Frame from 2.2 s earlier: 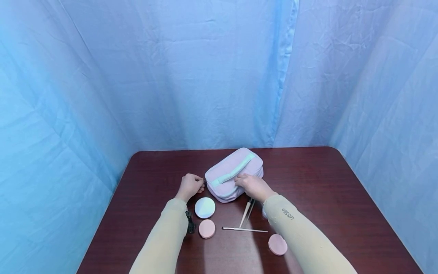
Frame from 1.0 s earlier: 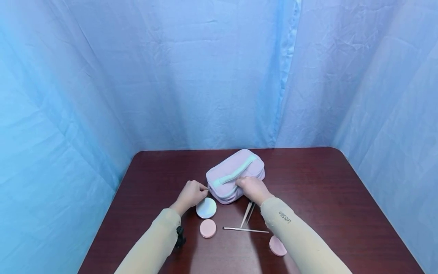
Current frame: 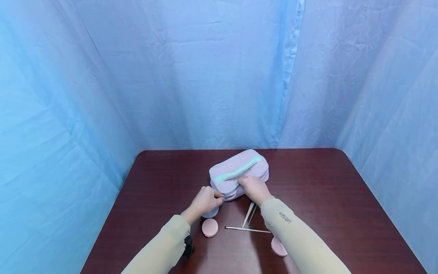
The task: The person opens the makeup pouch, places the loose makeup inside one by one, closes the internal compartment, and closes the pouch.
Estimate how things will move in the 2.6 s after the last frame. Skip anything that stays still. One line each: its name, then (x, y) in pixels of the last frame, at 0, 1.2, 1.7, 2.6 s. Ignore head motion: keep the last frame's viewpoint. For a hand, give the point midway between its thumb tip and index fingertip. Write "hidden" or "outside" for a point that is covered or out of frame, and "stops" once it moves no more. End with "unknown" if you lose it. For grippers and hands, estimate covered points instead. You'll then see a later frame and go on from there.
left hand: (224, 200) (236, 196) (235, 196) (229, 193)
right hand: (243, 186) (241, 185) (247, 179) (244, 197)

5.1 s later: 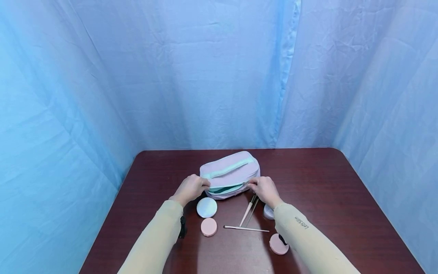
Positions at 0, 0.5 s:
left hand: (211, 187) (199, 185)

